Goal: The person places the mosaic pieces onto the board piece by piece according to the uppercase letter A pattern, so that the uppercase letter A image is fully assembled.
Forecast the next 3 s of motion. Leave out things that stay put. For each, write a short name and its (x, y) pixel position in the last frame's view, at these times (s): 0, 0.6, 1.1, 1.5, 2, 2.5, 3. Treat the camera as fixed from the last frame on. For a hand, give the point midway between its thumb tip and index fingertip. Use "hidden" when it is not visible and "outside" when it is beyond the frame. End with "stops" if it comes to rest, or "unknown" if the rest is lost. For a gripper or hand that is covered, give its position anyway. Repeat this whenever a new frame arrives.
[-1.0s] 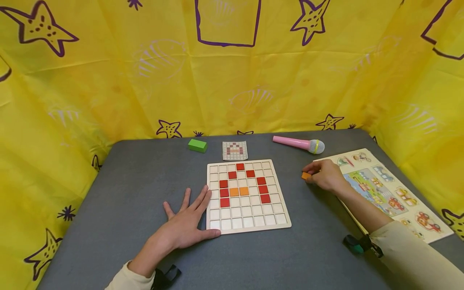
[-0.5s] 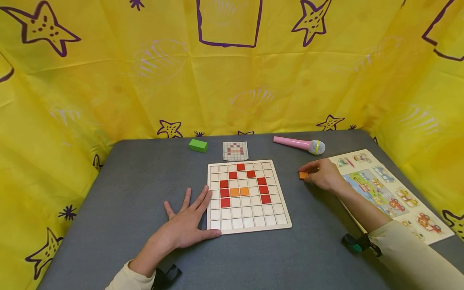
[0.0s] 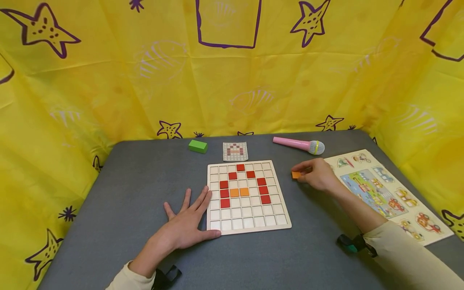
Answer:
orange square mosaic tile: (297, 175) (284, 177) (275, 179) (266, 182) (259, 186) (254, 189) hidden
right hand: (295, 176) (282, 178) (272, 181) (264, 185) (256, 188) (253, 191) unknown

